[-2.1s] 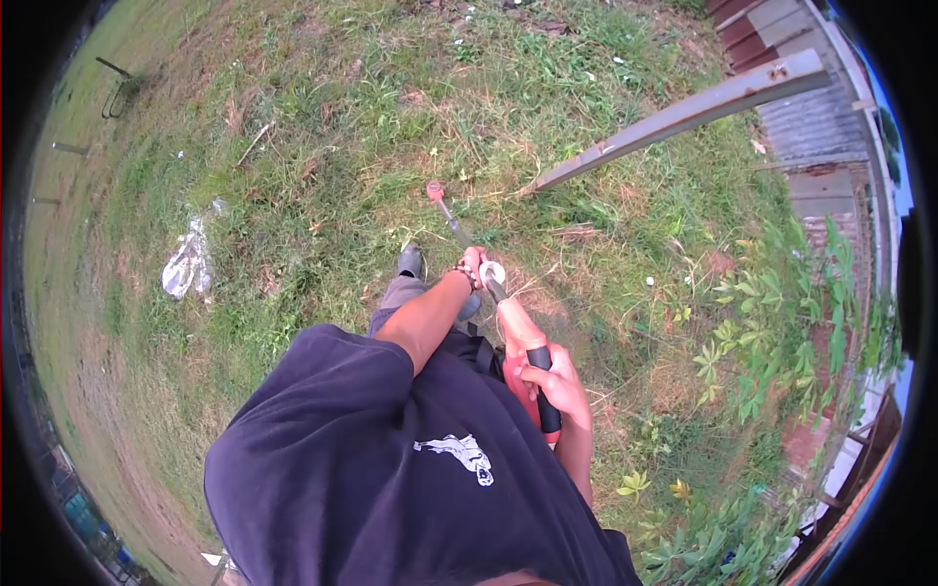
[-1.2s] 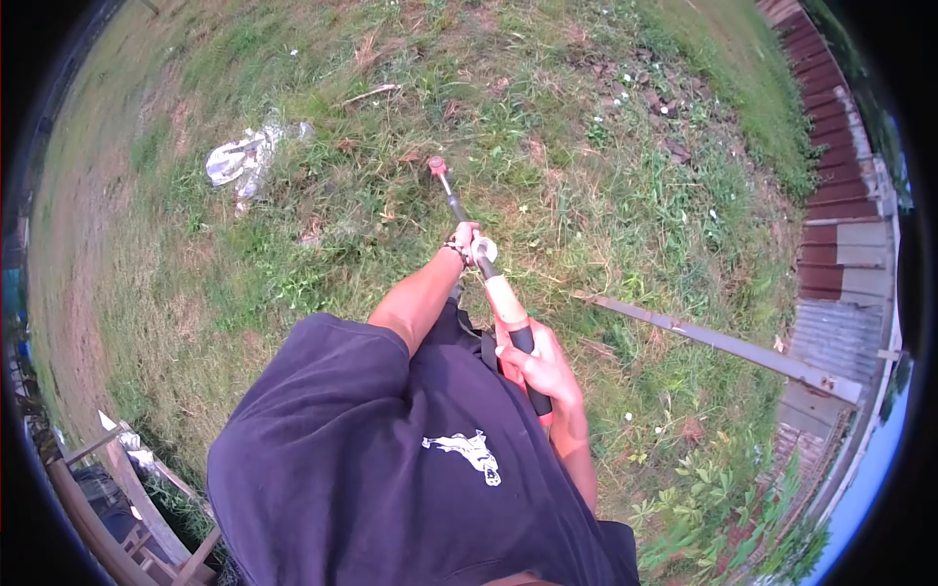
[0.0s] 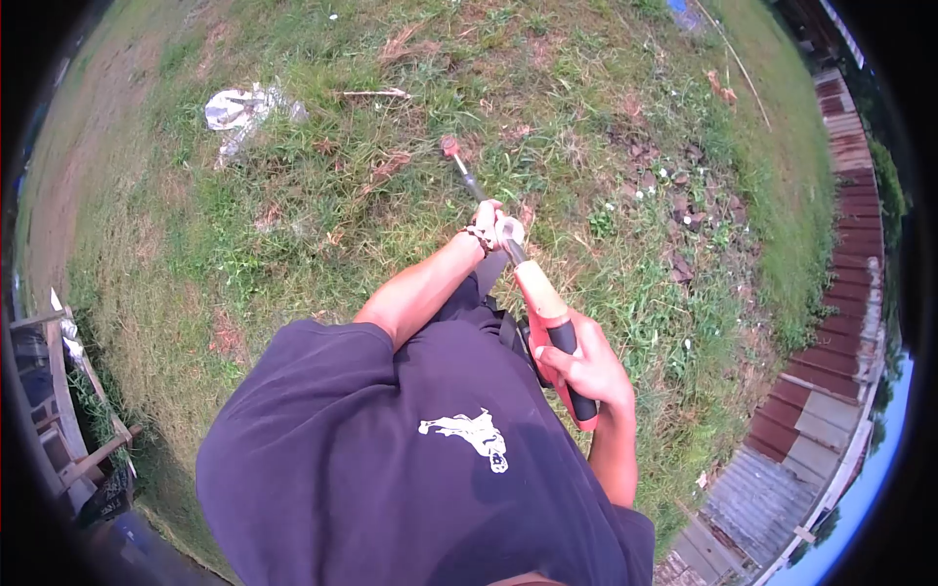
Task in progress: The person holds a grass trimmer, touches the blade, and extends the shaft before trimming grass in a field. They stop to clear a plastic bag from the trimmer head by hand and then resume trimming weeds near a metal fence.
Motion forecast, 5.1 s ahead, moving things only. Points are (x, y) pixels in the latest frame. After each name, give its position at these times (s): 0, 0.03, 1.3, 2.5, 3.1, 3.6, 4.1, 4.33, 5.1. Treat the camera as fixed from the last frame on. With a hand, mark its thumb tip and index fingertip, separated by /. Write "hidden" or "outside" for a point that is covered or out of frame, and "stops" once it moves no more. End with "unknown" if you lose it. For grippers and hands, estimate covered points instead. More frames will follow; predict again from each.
red cordless grass trimmer: (516, 252) (521, 250) (585, 126) (588, 80) (585, 100) (569, 76) (565, 90) (549, 91) (545, 83)
left hand: (499, 201)/(491, 211) (502, 201)/(494, 211) (544, 118)/(538, 125) (535, 76)/(534, 80) (520, 115)/(518, 122) (516, 72)/(515, 76) (500, 108)/(499, 112) (488, 106)/(485, 110) (479, 98)/(478, 104)
right hand: (544, 353)/(552, 340) (558, 348)/(564, 334) (662, 145)/(651, 140) (668, 90)/(661, 85) (676, 84)/(666, 84) (646, 89)/(644, 84) (658, 78)/(649, 77) (642, 81)/(632, 80) (642, 69)/(630, 68)

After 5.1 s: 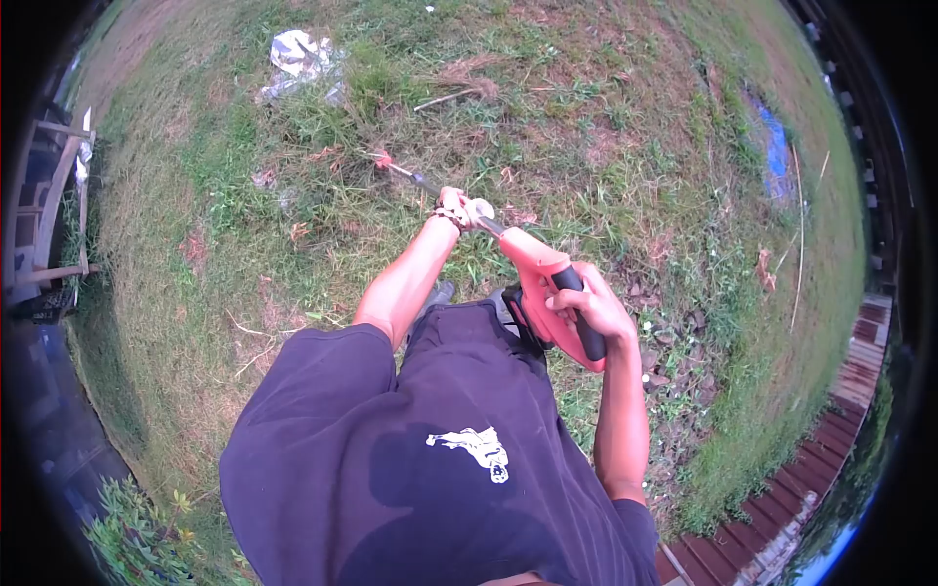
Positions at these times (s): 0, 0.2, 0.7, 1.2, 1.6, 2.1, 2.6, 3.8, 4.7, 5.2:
red cordless grass trimmer: (492, 227) (482, 231) (478, 204) (483, 209) (433, 201) (542, 267) (614, 271) (497, 41) (512, 13) (530, 3)
left hand: (455, 190)/(448, 196) (446, 200)/(441, 207) (464, 164)/(456, 170) (443, 181)/(435, 188) (409, 165)/(404, 172) (487, 217)/(485, 231) (565, 212)/(557, 224) (451, 72)/(451, 77) (458, 49)/(460, 53) (482, 27)/(485, 27)
right hand: (554, 302)/(550, 287) (550, 288)/(546, 282) (489, 292)/(493, 279) (558, 267)/(551, 257) (479, 262)/(484, 255) (653, 371)/(636, 334) (693, 376)/(688, 355) outside outside outside

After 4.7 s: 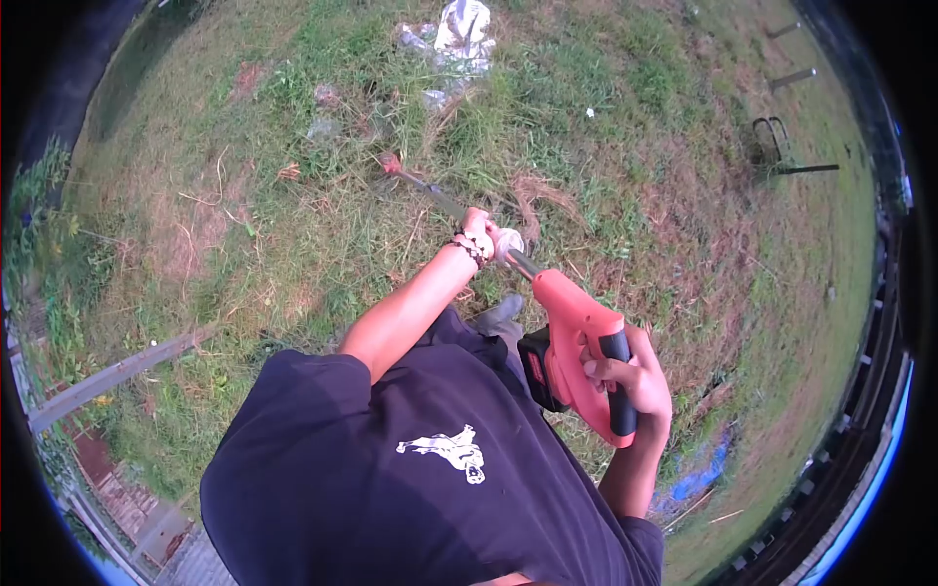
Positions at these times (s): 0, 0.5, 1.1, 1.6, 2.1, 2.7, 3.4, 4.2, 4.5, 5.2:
red cordless grass trimmer: (523, 265) (572, 262) (556, 265) (497, 242) (538, 247) (568, 254) (579, 269) (568, 266) (580, 268) (543, 297)
left hand: (485, 212)/(476, 219) (545, 208)/(544, 213) (522, 212)/(523, 219) (468, 200)/(472, 207) (505, 200)/(504, 206) (537, 204)/(536, 210) (553, 211)/(551, 218) (540, 193)/(531, 201) (570, 204)/(561, 210) (511, 235)/(501, 245)
right hand: (594, 372)/(592, 355) (622, 358)/(614, 339) (620, 360)/(606, 337) (558, 330)/(547, 309) (598, 336)/(587, 317) (625, 348)/(614, 327) (621, 385)/(616, 358) (601, 405)/(600, 373) (587, 395)/(592, 371) (597, 403)/(591, 378)

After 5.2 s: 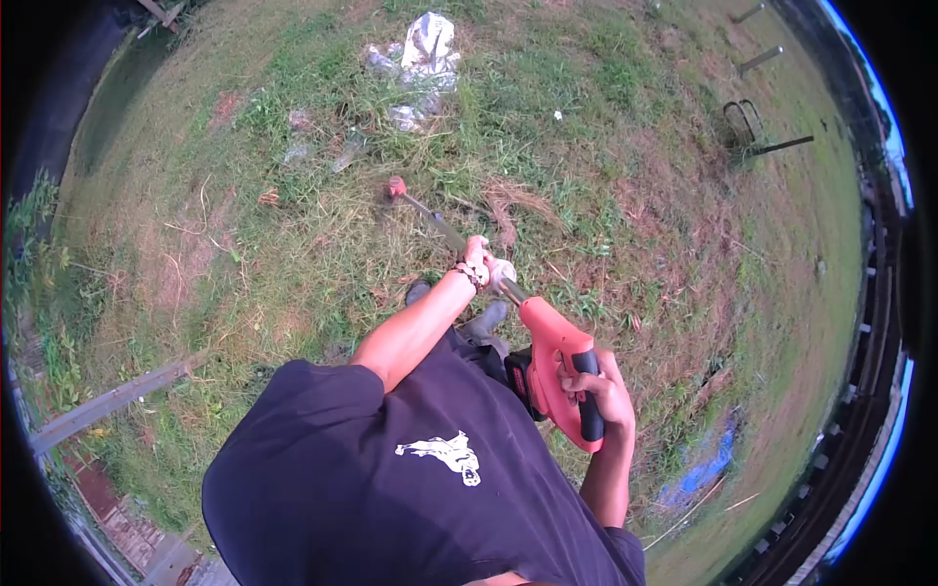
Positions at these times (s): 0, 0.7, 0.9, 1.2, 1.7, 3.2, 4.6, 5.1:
red cordless grass trimmer: (513, 292) (557, 329) (537, 338) (537, 342) (617, 403) (612, 550) (601, 582) outside
left hand: (482, 238)/(472, 248) (559, 269)/(549, 274) (534, 275)/(525, 276) (537, 272)/(526, 277) (637, 341)/(629, 341) (598, 542)/(605, 540) (592, 575)/(597, 573) (553, 583)/(561, 583)
right hand: (571, 386)/(563, 363) (550, 440)/(559, 425) (537, 457)/(543, 435) (531, 456)/(544, 433) (580, 496)/(597, 470) (630, 559)/(628, 559) outside outside

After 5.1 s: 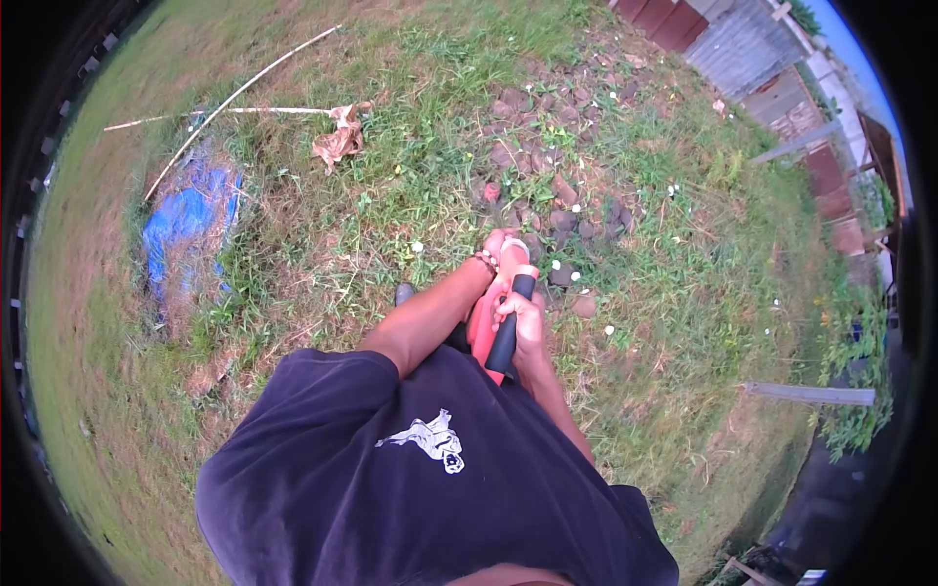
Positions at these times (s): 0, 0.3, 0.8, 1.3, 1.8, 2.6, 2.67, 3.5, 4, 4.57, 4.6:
red cordless grass trimmer: (511, 259) (500, 241) (428, 196) (476, 203) (445, 178) (451, 173) (447, 170) (361, 259) (350, 293) (365, 248) (367, 245)
tan plastic bag: (339, 141) (339, 141) (339, 141) (339, 141) (339, 141) (382, 94) (392, 81) (157, 225) (91, 345) (74, 168) (88, 140)
left hand: (513, 226)/(506, 234) (494, 211)/(486, 219) (415, 171)/(408, 179) (474, 182)/(465, 188) (443, 160)/(435, 166) (448, 151)/(439, 158) (444, 145)/(434, 154) (257, 214)/(269, 235) (388, 262)/(381, 289) (480, 323)/(465, 295) (471, 324)/(451, 292)
right hand: (502, 305)/(502, 289) (497, 284)/(495, 267) (448, 227)/(436, 214) (480, 234)/(476, 222) (450, 208)/(445, 196) (457, 219)/(451, 200) (452, 221)/(446, 202) (582, 357)/(551, 338) (530, 338)/(515, 268) (355, 306)/(388, 306) (359, 299)/(392, 302)

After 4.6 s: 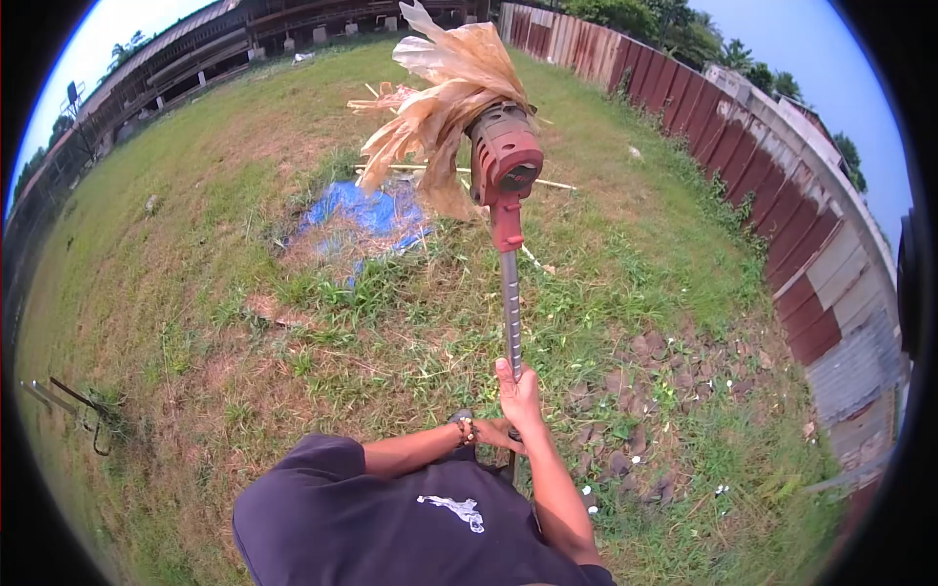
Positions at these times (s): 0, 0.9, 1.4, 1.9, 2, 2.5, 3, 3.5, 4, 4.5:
red cordless grass trimmer: (514, 344) (510, 436) (507, 423) (555, 455) (546, 460) (516, 474) (510, 481) (522, 483) (509, 489) (547, 483)
tan plastic bag: (437, 105) (460, 315) (445, 313) (480, 344) (504, 346) (522, 386) (438, 250) (423, 291) (446, 402) (446, 402)
left hand: (521, 452)/(522, 426) (425, 285)/(413, 271) (438, 348)/(424, 332) (240, 246)/(215, 233) (340, 270)/(322, 234) (528, 399)/(522, 381) (416, 196)/(409, 197) (354, 285)/(348, 256) (588, 425)/(576, 428) (321, 311)/(305, 283)
right hand: (498, 361)/(506, 384) (511, 463)/(514, 468) (513, 460)/(521, 467) (542, 492)/(548, 500) (533, 490)/(539, 497) (503, 499)/(506, 508) (504, 509)/(508, 514) (509, 507)/(512, 515) (499, 512)/(505, 519) (530, 508)/(529, 517)

